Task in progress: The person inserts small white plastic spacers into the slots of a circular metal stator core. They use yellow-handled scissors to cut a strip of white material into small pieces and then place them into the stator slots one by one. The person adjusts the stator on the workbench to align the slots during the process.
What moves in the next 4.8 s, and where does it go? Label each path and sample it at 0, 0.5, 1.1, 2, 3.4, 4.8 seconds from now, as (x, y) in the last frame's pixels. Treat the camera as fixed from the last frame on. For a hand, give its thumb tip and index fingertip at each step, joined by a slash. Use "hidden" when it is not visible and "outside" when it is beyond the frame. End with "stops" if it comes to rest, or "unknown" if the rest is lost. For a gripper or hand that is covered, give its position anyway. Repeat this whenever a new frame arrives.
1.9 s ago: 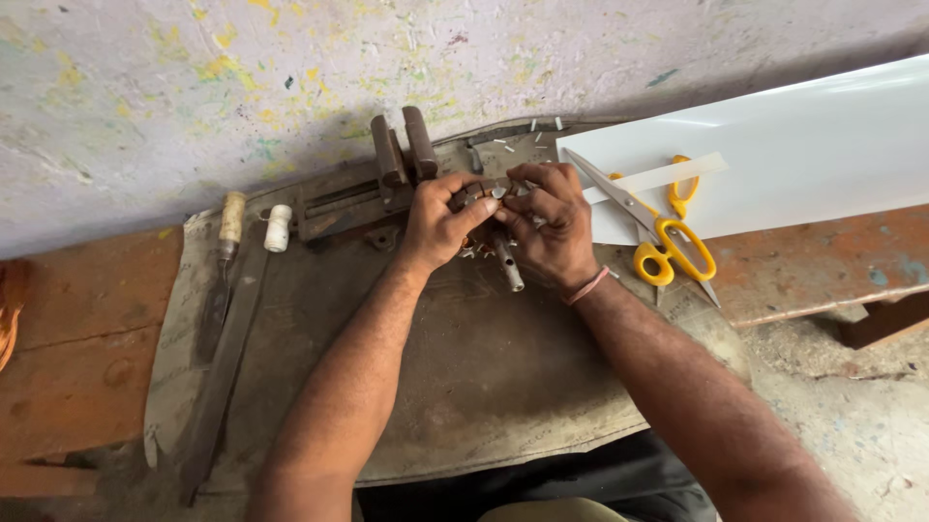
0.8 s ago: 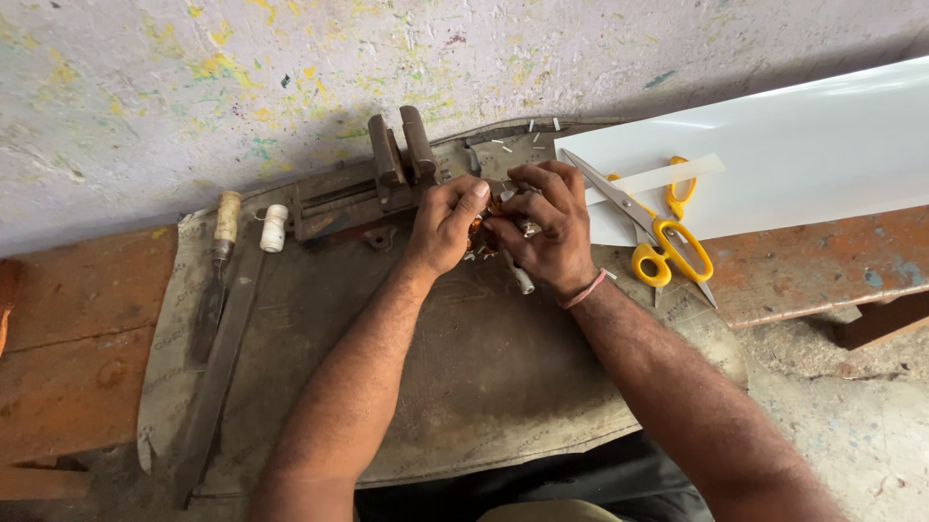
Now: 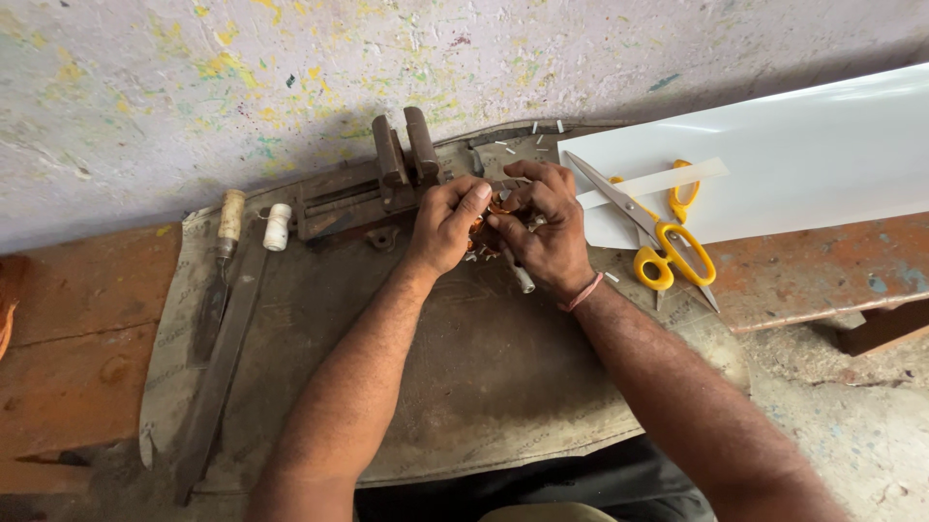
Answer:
large yellow-handled scissors: (646, 222) (646, 222) (646, 222) (646, 222) (646, 222) (775, 181)
left hand: (483, 188)/(490, 204) (492, 216)/(497, 196) (492, 216)/(497, 192) (495, 182)/(488, 130) (474, 209)/(483, 192) (568, 200)/(566, 179)
right hand: (490, 221)/(510, 212) (501, 225)/(511, 216) (513, 217)/(508, 214) (493, 236)/(499, 197) (566, 181)/(506, 181) (758, 212)/(770, 185)

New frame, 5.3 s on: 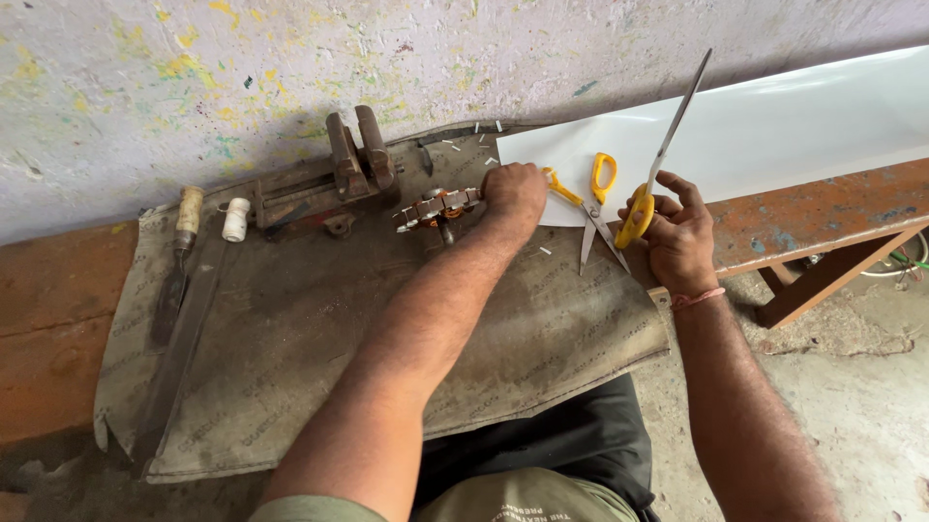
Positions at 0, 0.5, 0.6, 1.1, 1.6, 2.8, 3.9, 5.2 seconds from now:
large yellow-handled scissors: (656, 165) (647, 155) (631, 167) (513, 228) (502, 225) (506, 226) (512, 237) (500, 229)
long white plastic strip: (547, 129) (503, 74) (477, 66) (483, 102) (500, 116) (510, 118) (516, 170) (516, 170)
small white plastic piece: hidden hidden hidden hidden hidden hidden (473, 132) (450, 128)
left hand: (521, 202)/(513, 196) (460, 88)/(463, 91) (437, 81)/(444, 84) (448, 116)/(445, 97) (456, 129)/(454, 115) (468, 130)/(467, 116) (476, 141)/(474, 126) (448, 126)/(447, 120)
right hand: (642, 209)/(657, 176) (628, 210)/(646, 167) (620, 225)/(634, 177) (536, 313)/(523, 238) (516, 302)/(512, 229) (516, 302)/(515, 237) (522, 309)/(521, 249) (508, 296)/(507, 228)

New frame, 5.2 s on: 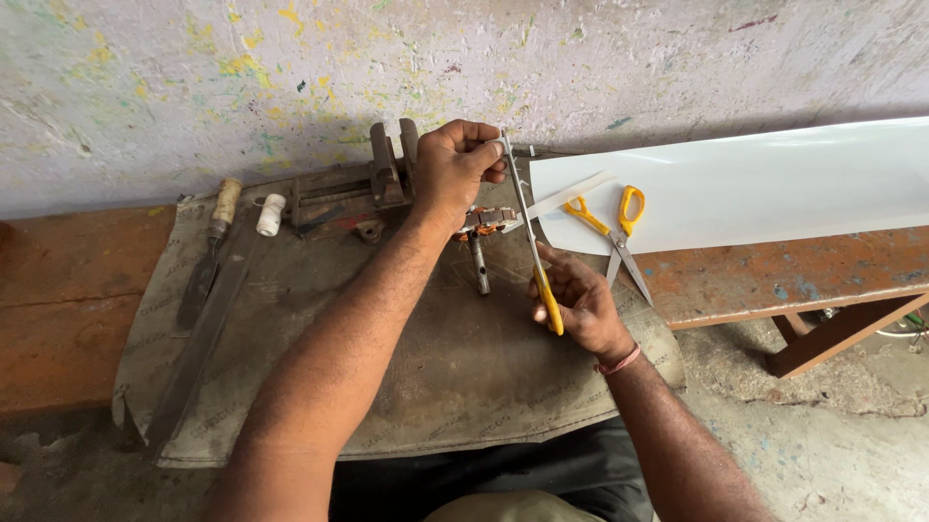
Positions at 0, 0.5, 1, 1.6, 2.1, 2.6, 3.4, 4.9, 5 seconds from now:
large yellow-handled scissors: (534, 246) (533, 245) (588, 206) (588, 220) (595, 240) stops
small white plastic piece: (499, 146) (498, 145) (450, 180) (463, 254) (447, 225) hidden hidden hidden hidden
left hand: (498, 144)/(497, 139) (499, 145)/(498, 139) (455, 181)/(456, 167) (460, 256)/(465, 237) (451, 220)/(451, 199) (471, 233)/(484, 205) (456, 197)/(473, 193) (450, 192)/(458, 211) (451, 190)/(458, 209)
right hand: (536, 312)/(540, 247) (535, 309)/(538, 250) (573, 250)/(589, 234) (574, 242)/(569, 237) (518, 216)/(521, 214) (504, 192)/(500, 192) (511, 177)/(515, 179) (489, 217)/(479, 210) (490, 217)/(476, 210)

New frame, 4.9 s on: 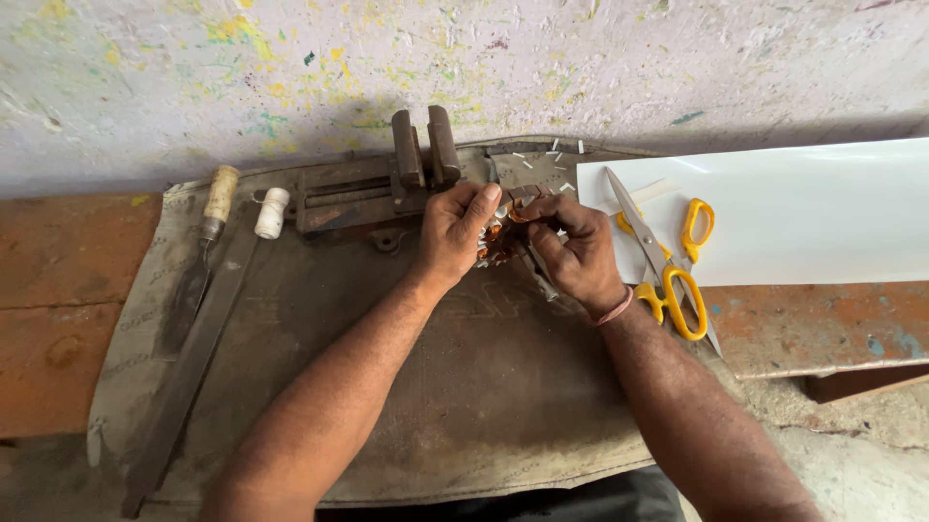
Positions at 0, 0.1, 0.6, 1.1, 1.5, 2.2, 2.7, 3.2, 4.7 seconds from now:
left hand: (492, 191)/(498, 212) (493, 188)/(498, 210) (493, 190)/(499, 211) (517, 224)/(512, 198) (514, 224)/(512, 200) (515, 227)/(512, 199) (523, 226)/(517, 201) stops
right hand: (539, 226)/(528, 217) (541, 227)/(525, 217) (540, 230)/(521, 216) (541, 228)/(525, 216) (535, 237)/(522, 215) (567, 207)/(568, 194) (549, 235)/(542, 227) (545, 231)/(536, 225) (552, 219)/(543, 217)

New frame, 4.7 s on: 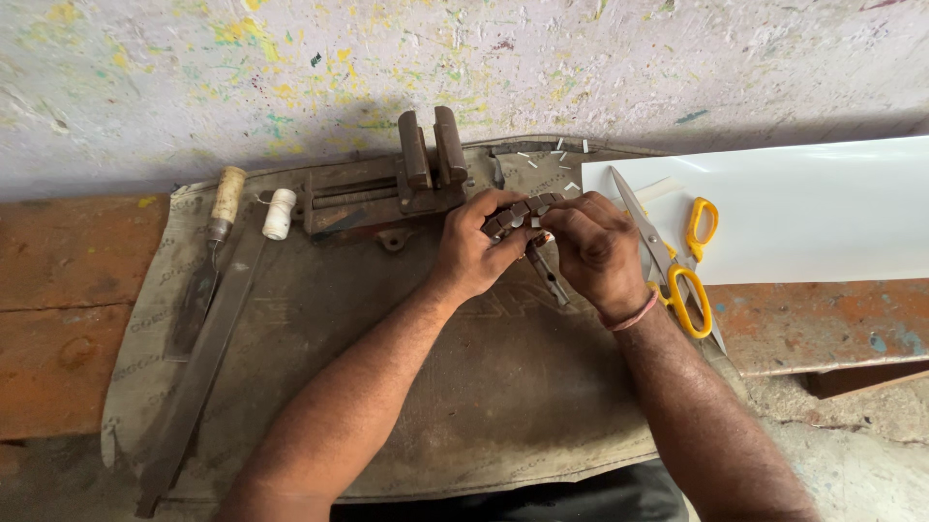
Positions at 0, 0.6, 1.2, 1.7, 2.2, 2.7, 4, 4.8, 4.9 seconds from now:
right hand: (556, 221)/(548, 220) (543, 240)/(532, 226) (543, 245)/(531, 228) (532, 248)/(529, 232) (538, 251)/(527, 229) (534, 251)/(527, 233) (535, 255)/(527, 229) (531, 250)/(522, 234) (530, 245)/(533, 225)

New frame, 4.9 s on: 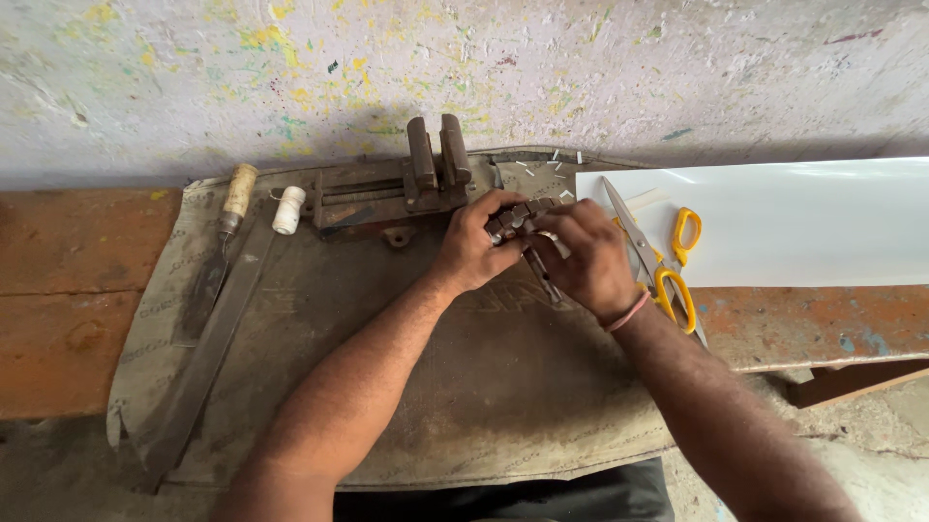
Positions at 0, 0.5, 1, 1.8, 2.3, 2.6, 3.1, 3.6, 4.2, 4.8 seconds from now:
left hand: (522, 243)/(523, 200) (518, 213)/(528, 199) stops
right hand: (533, 241)/(537, 221) (529, 241)/(542, 227) (531, 242)/(541, 232) (535, 234)/(542, 224) (543, 232)/(550, 223) (536, 258)/(529, 226) (533, 249)/(525, 233) (531, 236)/(546, 194) (533, 235)/(549, 199) (534, 238)/(548, 202)

